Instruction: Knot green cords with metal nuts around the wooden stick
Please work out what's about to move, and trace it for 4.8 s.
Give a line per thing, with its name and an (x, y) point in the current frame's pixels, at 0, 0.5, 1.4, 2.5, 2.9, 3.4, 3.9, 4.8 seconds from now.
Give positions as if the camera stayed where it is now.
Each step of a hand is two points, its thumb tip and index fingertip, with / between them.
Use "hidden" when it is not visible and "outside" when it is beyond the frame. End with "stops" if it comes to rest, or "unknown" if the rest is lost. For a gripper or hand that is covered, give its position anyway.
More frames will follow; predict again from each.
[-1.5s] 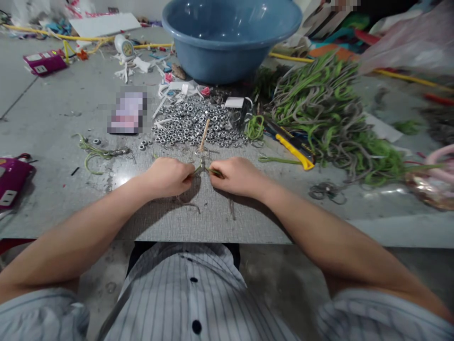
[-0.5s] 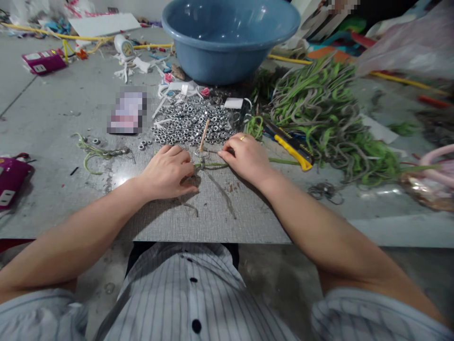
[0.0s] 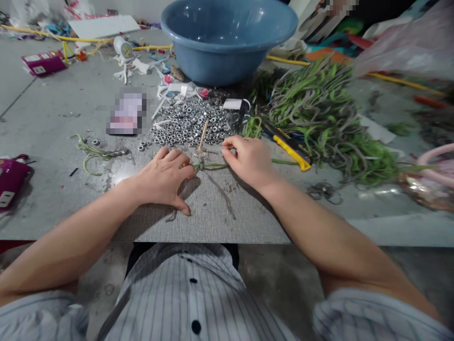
left hand: (188, 213)/(188, 178) (200, 200)/(191, 180) (185, 163)/(186, 166) (161, 175)/(160, 180) (187, 156)/(184, 158) (174, 152)/(172, 144) (193, 175)/(211, 166) (198, 171)/(201, 173)
right hand: (225, 150)/(220, 149) (201, 174)/(200, 174) (243, 166)/(237, 166) (226, 151)/(221, 152) (207, 166)/(205, 170) (201, 171)/(205, 176) (201, 173)/(206, 180) (201, 168)/(209, 180)

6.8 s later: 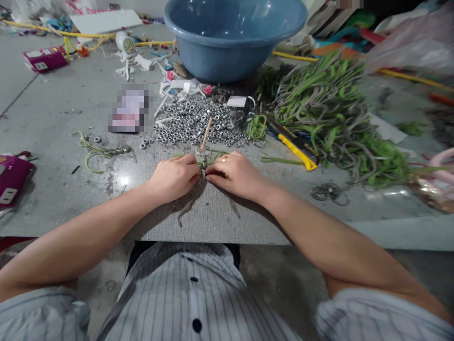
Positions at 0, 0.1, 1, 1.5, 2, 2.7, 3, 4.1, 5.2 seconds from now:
left hand: (196, 175)/(195, 177) (196, 175)/(195, 177) (200, 179)/(199, 173) (200, 179)/(199, 174) (201, 180)/(201, 173) (203, 173)/(202, 169) (201, 169)/(203, 169) (205, 170)/(201, 176) (197, 179)/(198, 179)
right hand: (205, 177)/(205, 177) (205, 176)/(206, 179) (239, 167)/(239, 172) (245, 161)/(247, 166) (241, 150)/(240, 155) (207, 171)/(209, 177) (211, 169)/(203, 167) (209, 172)/(206, 176) (212, 176)/(211, 180)

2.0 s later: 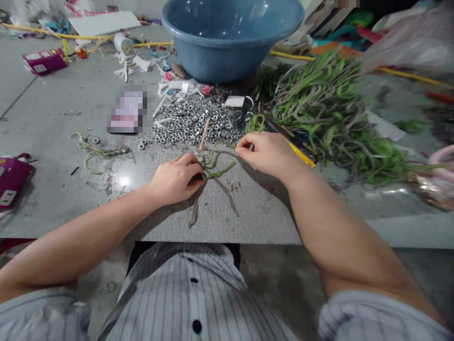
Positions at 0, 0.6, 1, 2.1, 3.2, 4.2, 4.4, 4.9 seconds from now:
left hand: (200, 180)/(200, 174) (202, 173)/(201, 169) (199, 169)/(201, 169) (204, 170)/(199, 177) (196, 179)/(197, 179) (197, 178)/(197, 180) (196, 178)/(195, 180) (194, 178)/(193, 181)
right hand: (240, 150)/(239, 155) (206, 171)/(207, 177) (209, 169)/(201, 167) (207, 172)/(205, 176) (211, 176)/(210, 180) (207, 177)/(207, 181) (206, 182)/(203, 177) (205, 182)/(202, 176)

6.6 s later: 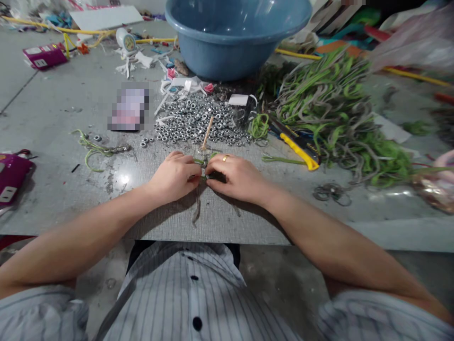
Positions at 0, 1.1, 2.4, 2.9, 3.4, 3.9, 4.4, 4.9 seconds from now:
left hand: (196, 176)/(195, 180) (198, 177)/(197, 180) (194, 179)/(193, 183) (191, 180)/(191, 182) (173, 173)/(170, 176) (173, 173)/(171, 176) (172, 174)/(169, 176) (183, 164)/(191, 154)
right hand: (208, 180)/(206, 178) (208, 182)/(206, 178) (237, 157)/(234, 161) (203, 180)/(202, 176) (206, 179)/(205, 176) (226, 168)/(216, 165) (235, 166)/(234, 172) (220, 166)/(216, 168)

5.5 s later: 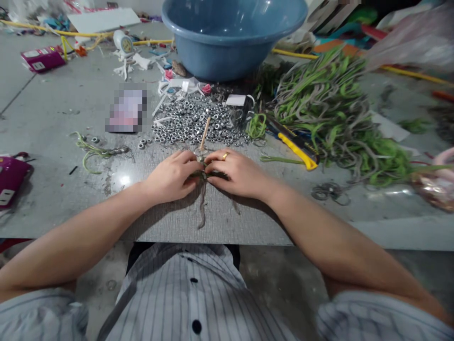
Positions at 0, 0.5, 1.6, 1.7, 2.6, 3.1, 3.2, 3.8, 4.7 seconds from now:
left hand: (194, 177)/(202, 171) (203, 188)/(201, 178) (204, 183)/(201, 178) (202, 182)/(201, 179) (204, 182)/(201, 178) (204, 179)/(201, 175) (203, 179)/(201, 175) (204, 180)/(200, 176) (193, 182)/(204, 184)
right hand: (208, 177)/(204, 177) (209, 180)/(206, 180) (219, 194)/(222, 198) (213, 190)/(216, 193) (206, 172)/(202, 176) (206, 177)/(207, 180) (205, 174)/(207, 180) (210, 193)/(200, 152) (211, 204)/(212, 208)

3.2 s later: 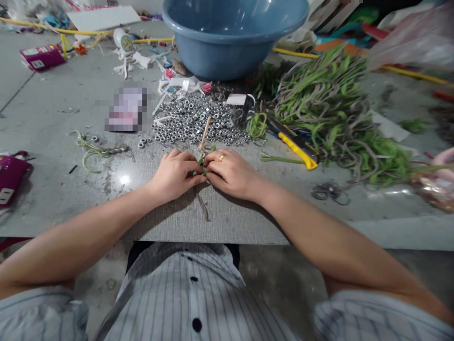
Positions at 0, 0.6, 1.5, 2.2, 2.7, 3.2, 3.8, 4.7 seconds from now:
left hand: (203, 178)/(201, 174) (205, 180)/(200, 175) (193, 181)/(204, 184) (201, 172)/(201, 178) (198, 169)/(200, 172) (197, 177)/(200, 178) (195, 176)/(199, 179) (182, 177)/(185, 181)
right hand: (205, 174)/(207, 179) (210, 193)/(200, 151) (211, 203)/(213, 208) (208, 187)/(213, 190) (205, 178)/(207, 179) (206, 183)/(207, 181) (208, 178)/(205, 173) (207, 190)/(205, 190)

